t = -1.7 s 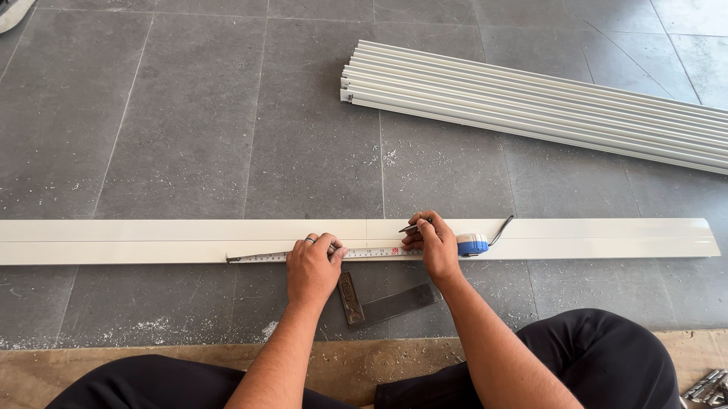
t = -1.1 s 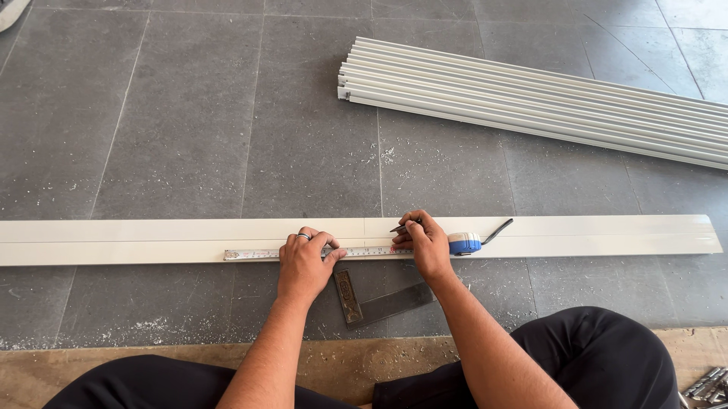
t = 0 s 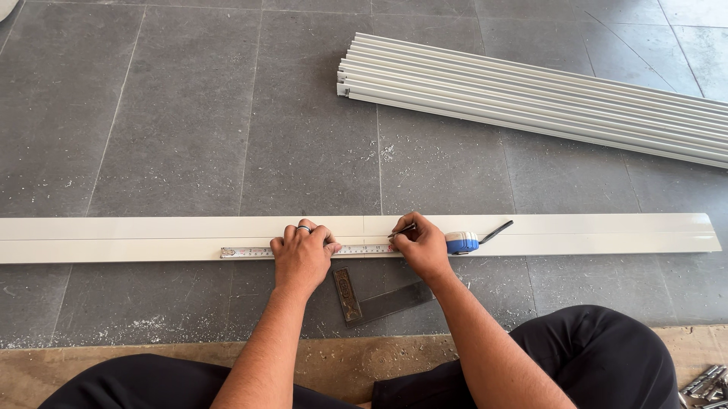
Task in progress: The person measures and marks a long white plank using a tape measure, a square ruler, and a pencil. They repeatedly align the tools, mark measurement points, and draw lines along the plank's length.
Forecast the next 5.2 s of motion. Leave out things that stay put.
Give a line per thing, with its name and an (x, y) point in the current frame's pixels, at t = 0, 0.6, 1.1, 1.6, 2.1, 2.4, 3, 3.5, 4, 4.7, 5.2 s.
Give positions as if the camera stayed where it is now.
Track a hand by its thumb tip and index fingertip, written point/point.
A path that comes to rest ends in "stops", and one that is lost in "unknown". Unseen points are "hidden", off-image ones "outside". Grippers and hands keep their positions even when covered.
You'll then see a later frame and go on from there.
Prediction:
blue and white tape measure: (461, 242) (460, 240) (460, 241) (461, 240) (445, 241) (430, 241) (424, 242) (425, 244) (425, 243) (429, 245) (454, 281)
dark pencil: (403, 231) (399, 234) (398, 235) (398, 234) (384, 231) (365, 235) (354, 238) (357, 239) (356, 239) (369, 223) (418, 254)
left hand: (340, 247)/(330, 247) (340, 247)/(331, 247) (340, 247)/(330, 247) (339, 247)/(330, 246) (339, 247)/(330, 246) (339, 247)/(330, 245) (326, 245)/(325, 228) (326, 246)/(325, 229) (327, 245)/(325, 229) (327, 244)/(324, 229) (354, 271)/(341, 268)
right hand: (398, 236)/(398, 231) (394, 242)/(391, 238) (393, 243)/(391, 237) (392, 242)/(390, 236) (379, 238)/(376, 233) (362, 240)/(359, 235) (350, 245)/(350, 237) (353, 244)/(351, 239) (353, 244)/(352, 239) (361, 226)/(357, 215) (413, 252)/(408, 243)

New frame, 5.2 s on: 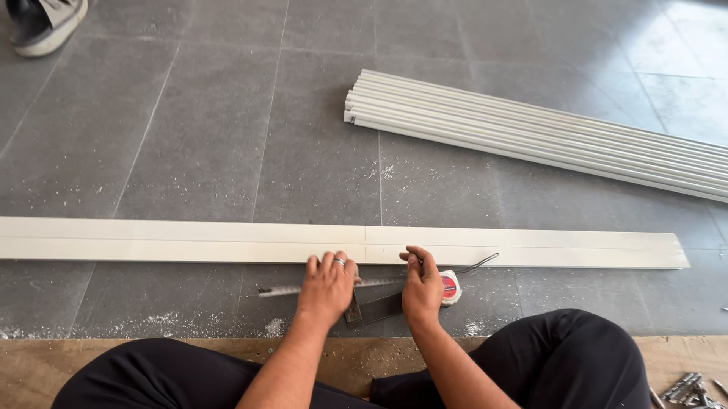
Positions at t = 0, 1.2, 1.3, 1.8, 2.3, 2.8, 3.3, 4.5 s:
blue and white tape measure: (448, 287) (514, 301) stops
dark metal square ruler: (379, 309) (377, 290) (376, 293) (375, 295) (369, 310) (371, 259) (362, 211) (374, 233)
dark pencil: (415, 259) (446, 240) (434, 227) (419, 217) stops
left hand: (357, 274)/(345, 272) (349, 311)/(368, 292) (350, 314)/(368, 295) (343, 323)/(367, 310) (357, 354)/(377, 320) (359, 270)/(359, 247) (362, 261)/(362, 234) (375, 277)/(378, 246)
right hand: (410, 257)/(406, 249) (431, 252)/(441, 237) (423, 259)/(427, 225) (426, 262)/(416, 218) (422, 261)/(415, 216) stops

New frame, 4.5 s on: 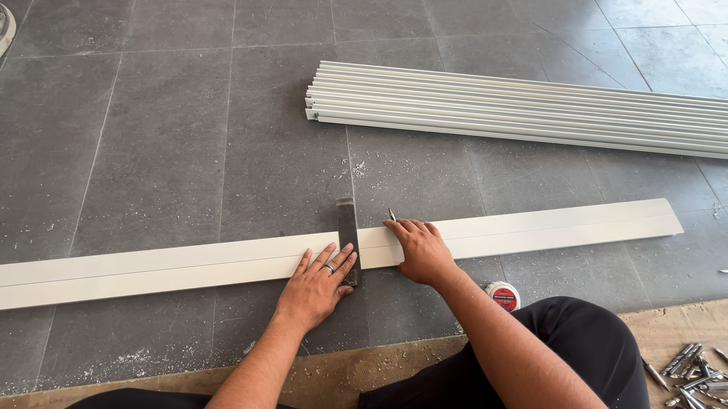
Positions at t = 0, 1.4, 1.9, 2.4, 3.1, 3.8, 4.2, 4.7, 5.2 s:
dark metal square ruler: (349, 242) hidden hidden (351, 243) (350, 242) (350, 241) (348, 241) (346, 241) (308, 247)
dark pencil: (392, 216) (376, 250) (373, 251) (383, 247) (370, 230) (369, 230) (369, 239) (379, 216) (377, 220)
right hand: (404, 262)/(388, 220) (373, 246)/(370, 247) (368, 251)/(367, 247) (380, 248)/(376, 248) (368, 230)/(366, 226) (368, 229)/(364, 227) (368, 236)/(366, 235) (375, 252)/(373, 219) (378, 270)/(374, 220)

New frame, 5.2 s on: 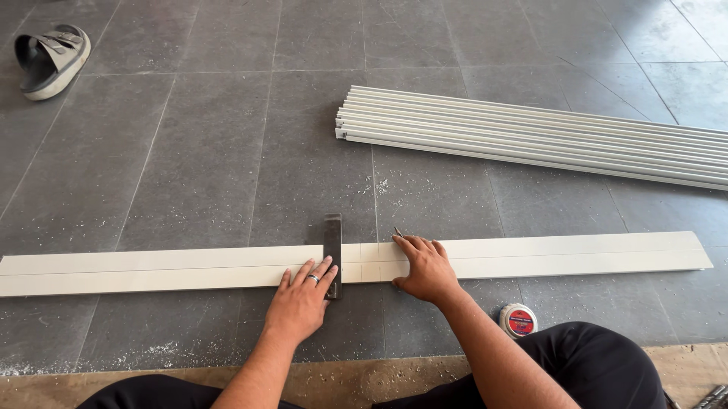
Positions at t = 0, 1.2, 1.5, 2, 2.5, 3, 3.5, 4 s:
dark pencil: (399, 234) (399, 233) (384, 256) (353, 270) (354, 270) (355, 272) (356, 250) (354, 253)
right hand: (397, 283)/(396, 234) (399, 283)/(397, 235) (378, 257)/(376, 249) (354, 271)/(352, 268) (354, 272)/(353, 269) (356, 274)/(353, 272) (357, 250)/(354, 244) (355, 254)/(353, 250)

